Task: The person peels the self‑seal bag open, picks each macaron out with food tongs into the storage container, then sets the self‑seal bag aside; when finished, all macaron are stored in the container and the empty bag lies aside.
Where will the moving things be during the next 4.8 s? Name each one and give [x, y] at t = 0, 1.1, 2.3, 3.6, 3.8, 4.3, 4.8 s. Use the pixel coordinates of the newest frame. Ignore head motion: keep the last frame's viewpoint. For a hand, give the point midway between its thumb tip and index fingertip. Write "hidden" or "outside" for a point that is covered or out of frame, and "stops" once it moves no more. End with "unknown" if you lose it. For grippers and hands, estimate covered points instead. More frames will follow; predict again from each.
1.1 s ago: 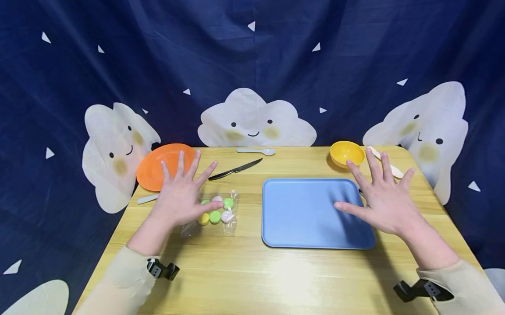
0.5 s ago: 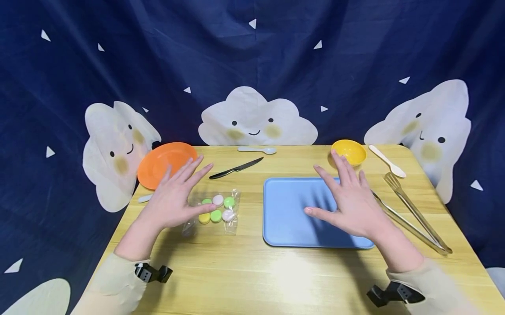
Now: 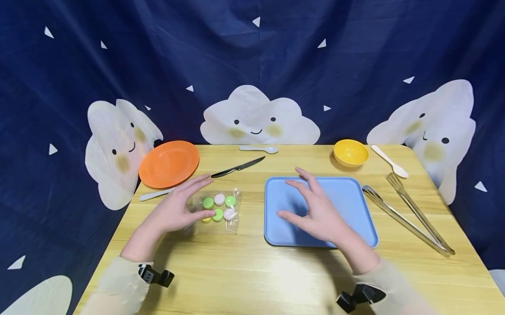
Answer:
left hand: [213, 197] [210, 215] stops
right hand: [281, 198] [227, 230] [230, 217] [239, 206] [239, 205] [234, 200] [244, 199]

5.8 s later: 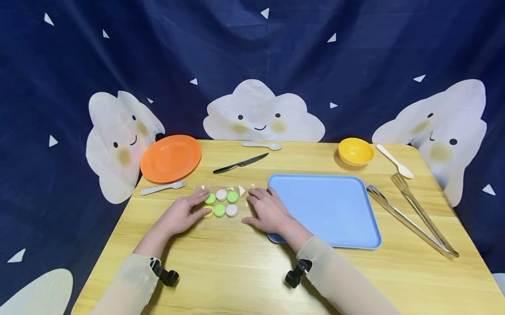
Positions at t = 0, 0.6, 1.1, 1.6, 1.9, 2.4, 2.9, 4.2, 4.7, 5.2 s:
metal food tongs: [414, 215] [414, 215] [414, 215] [414, 215] [414, 215] [414, 215] [414, 215] [414, 215] [414, 215] [438, 215]
left hand: [209, 203] [206, 208] [204, 213] [204, 210] [203, 208] stops
right hand: [242, 209] [243, 209] [244, 209] [245, 209] [247, 208] [243, 209] [250, 207] [384, 187] [423, 204] [414, 217]

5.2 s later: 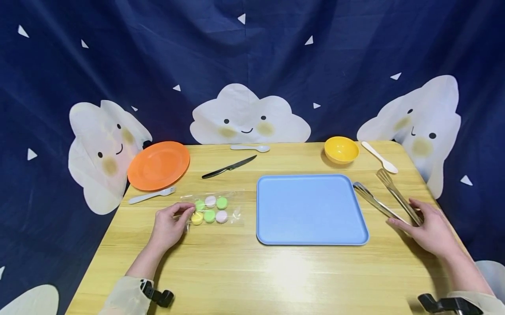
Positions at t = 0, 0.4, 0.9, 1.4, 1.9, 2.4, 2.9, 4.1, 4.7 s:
metal food tongs: [398, 207] [398, 206] [389, 197] [367, 191] [335, 191] [300, 199] [275, 203] [266, 198] [263, 201]
right hand: [399, 211] [398, 210] [393, 203] [369, 199] [341, 197] [306, 204] [280, 205] [273, 201] [269, 204]

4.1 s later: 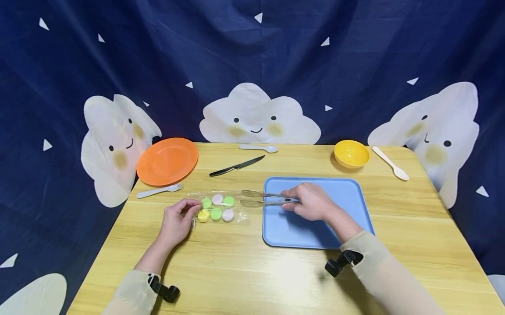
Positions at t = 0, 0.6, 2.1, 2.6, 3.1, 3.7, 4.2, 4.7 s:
metal food tongs: [275, 199] [271, 202] [275, 200] [304, 196] [318, 194] [315, 194] [290, 202] [270, 205]
green macaron: [229, 201] [229, 201] [247, 198] [274, 189] [290, 187] stops
right hand: [281, 202] [277, 205] [282, 203] [312, 199] [325, 199] [320, 199] [296, 205] [275, 208]

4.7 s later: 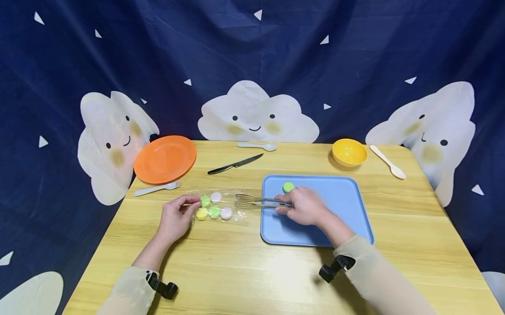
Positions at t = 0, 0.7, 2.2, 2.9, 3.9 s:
metal food tongs: [268, 203] [254, 208] [309, 193] [338, 195] [298, 202]
pale pink macaron: [226, 213] [227, 212] [279, 187] [310, 186] [309, 188]
right hand: [274, 206] [259, 210] [316, 197] [346, 199] [301, 205]

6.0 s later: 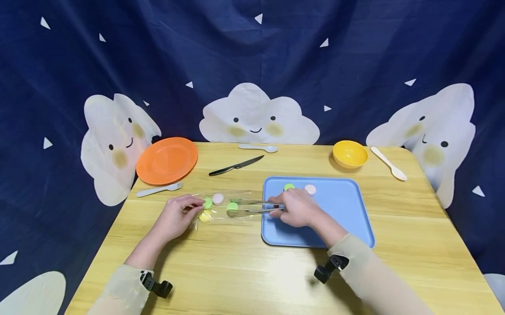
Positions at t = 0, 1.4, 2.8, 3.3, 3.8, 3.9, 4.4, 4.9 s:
metal food tongs: [260, 207] [350, 194] [313, 196] [279, 205] [260, 204] [255, 203] [245, 201] [240, 201]
green macaron: [233, 207] [319, 183] [329, 188] stops
right hand: [267, 209] [359, 198] [320, 202] [286, 208] [264, 207] [261, 206] [251, 205] [250, 211]

